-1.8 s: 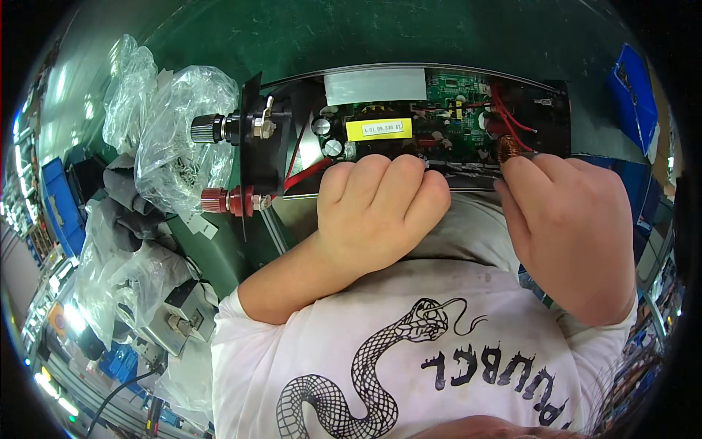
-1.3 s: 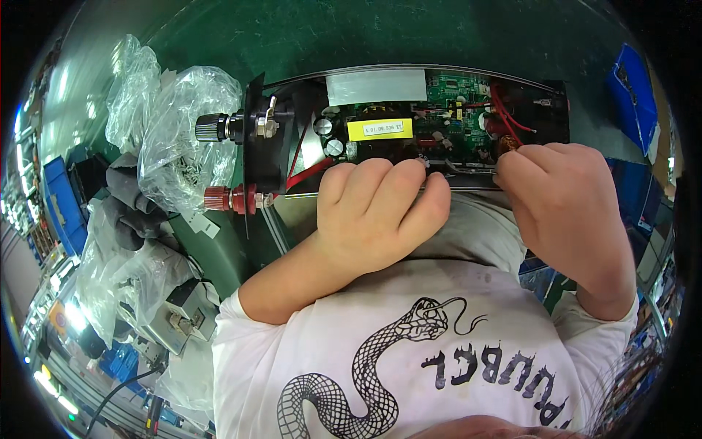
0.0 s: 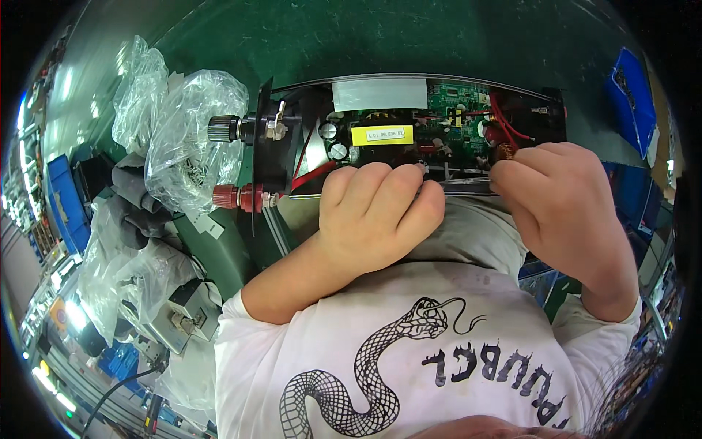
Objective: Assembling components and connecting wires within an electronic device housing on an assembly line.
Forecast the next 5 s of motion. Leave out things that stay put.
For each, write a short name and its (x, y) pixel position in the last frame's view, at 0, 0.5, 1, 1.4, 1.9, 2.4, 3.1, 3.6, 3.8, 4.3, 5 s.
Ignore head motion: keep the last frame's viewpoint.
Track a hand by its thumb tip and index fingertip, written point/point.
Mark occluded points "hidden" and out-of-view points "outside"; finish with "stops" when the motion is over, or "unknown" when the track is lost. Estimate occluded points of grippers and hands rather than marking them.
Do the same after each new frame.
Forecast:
open black inverter housing with circuit board: (404, 135) (402, 134) (408, 139) (408, 141) (407, 141) (407, 141) (403, 140) (403, 141) (415, 144) (411, 138) (408, 135)
metal tweezers: (486, 176) (489, 180) (474, 177) (477, 174) (481, 177) (480, 183) (460, 181) (519, 162) (575, 140) (631, 155) (635, 268)
right hand: (507, 187)/(508, 183) (513, 199)/(512, 184) (505, 187)/(497, 170) (503, 178)/(504, 171) (505, 184)/(510, 176) (504, 200)/(509, 198) (499, 216)/(495, 204) (551, 185)/(543, 163) (583, 154)/(582, 136) (634, 177)/(629, 146) (633, 277)/(617, 254)

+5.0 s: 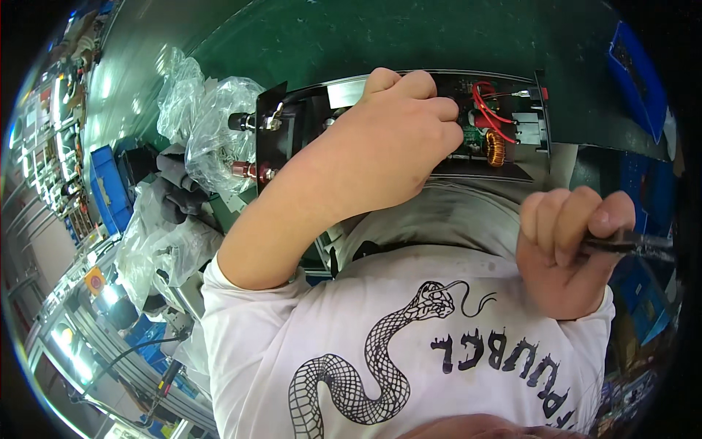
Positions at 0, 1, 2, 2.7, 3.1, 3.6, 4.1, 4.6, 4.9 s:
metal tweezers: (625, 244) (563, 131) (508, 174) (476, 161) stops
left hand: (426, 155)/(432, 155) (431, 151)/(432, 139) (408, 190)/(418, 173) (413, 191)/(413, 181) (406, 188)/(401, 186) (408, 193)/(409, 184) (408, 190)/(409, 181) (410, 192)/(410, 179) (409, 184)/(412, 171)
right hand: (625, 257)/(598, 225) (572, 150)/(531, 123) (537, 190)/(534, 166) (509, 181)/(493, 157) (508, 179)/(498, 161) (506, 184)/(495, 166) (505, 180)/(506, 175) (506, 186)/(504, 181) (500, 178)/(508, 178)

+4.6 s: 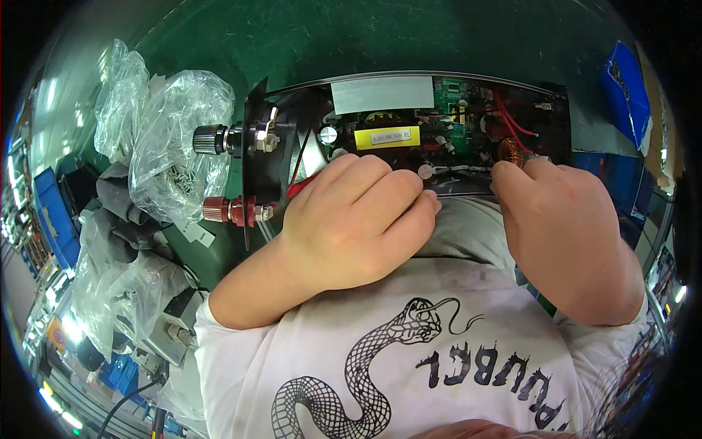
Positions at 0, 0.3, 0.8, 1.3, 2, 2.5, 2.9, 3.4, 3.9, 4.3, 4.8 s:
open black inverter housing with circuit board: (408, 135) (404, 134) (400, 140) (401, 139) (403, 137) (413, 134) (417, 131) (425, 120) (425, 119) (426, 120) (420, 121)
metal tweezers: (486, 175) (485, 173) (483, 175) (483, 174) (486, 172) (492, 171) (494, 165) (505, 154) (499, 155) (502, 154) (514, 154)
left hand: (415, 209)/(424, 198) (413, 200)/(421, 186) (415, 194)/(419, 193) (413, 199)/(423, 192) (385, 197)/(422, 148) (415, 190)/(396, 152) (419, 201)/(380, 180) (422, 189)/(393, 187) (415, 191)/(394, 188) (455, 205)/(466, 177) (462, 177)/(465, 161)
right hand: (515, 199)/(514, 195) (510, 191)/(518, 192) (508, 192)/(516, 192) (509, 190)/(515, 191) (513, 184)/(514, 179) (519, 180)/(520, 175) (519, 178)/(521, 174) (531, 159)/(536, 158) (527, 162)/(534, 164) (523, 162)/(531, 165) (535, 167)/(544, 168)

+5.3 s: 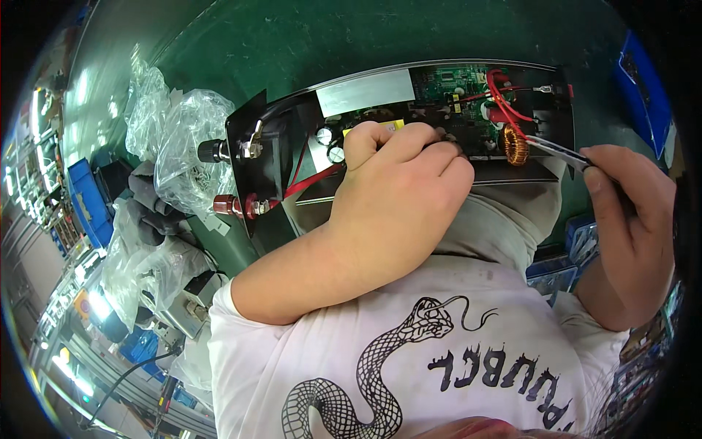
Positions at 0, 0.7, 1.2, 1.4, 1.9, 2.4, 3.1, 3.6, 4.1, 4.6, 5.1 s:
open black inverter housing with circuit board: (399, 127) (399, 131) (401, 127) (402, 124) (401, 127) (408, 128) (412, 127) (409, 127) (405, 127) (403, 111) (385, 106)
metal tweezers: (573, 159) (628, 91) (614, 90) (615, 89) (617, 92) (599, 77) (596, 74) (597, 73) (598, 72) (600, 70) (606, 82)
left hand: (444, 188)/(450, 179) (438, 191)/(460, 167) (417, 193)/(443, 154) (424, 182)/(441, 153) (422, 191)/(447, 154) (489, 183)/(502, 155) (478, 184)/(495, 164) (469, 193)/(502, 160) (463, 186)/(503, 146) (480, 176)/(500, 157) (398, 207)/(401, 204)
right hand: (597, 180)/(593, 158) (630, 110)/(630, 95) (619, 107)/(621, 95) (620, 111)/(622, 95) (619, 108)/(622, 95) (602, 93)/(605, 81) (603, 94)/(603, 79) (600, 94)/(603, 82) (602, 93)/(605, 80) (602, 91)/(604, 79) (606, 99)/(609, 89)

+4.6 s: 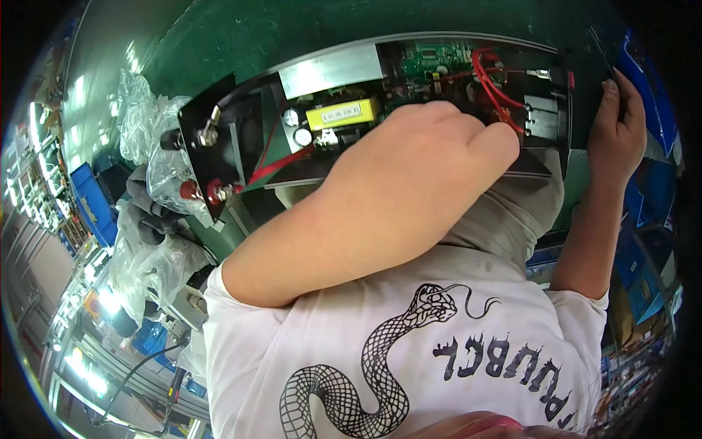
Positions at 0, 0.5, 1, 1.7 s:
open black inverter housing with circuit board: (376, 109) (349, 109) (368, 111) (380, 46)
metal tweezers: (605, 57) (613, 70) (608, 63) (604, 55)
left hand: (467, 175)/(489, 153) (374, 211)/(372, 210) (417, 164)/(413, 150) (190, 163)/(192, 164)
right hand: (608, 81)/(610, 68) (613, 89)/(616, 78) (610, 84)/(614, 74) (611, 66)/(622, 53)

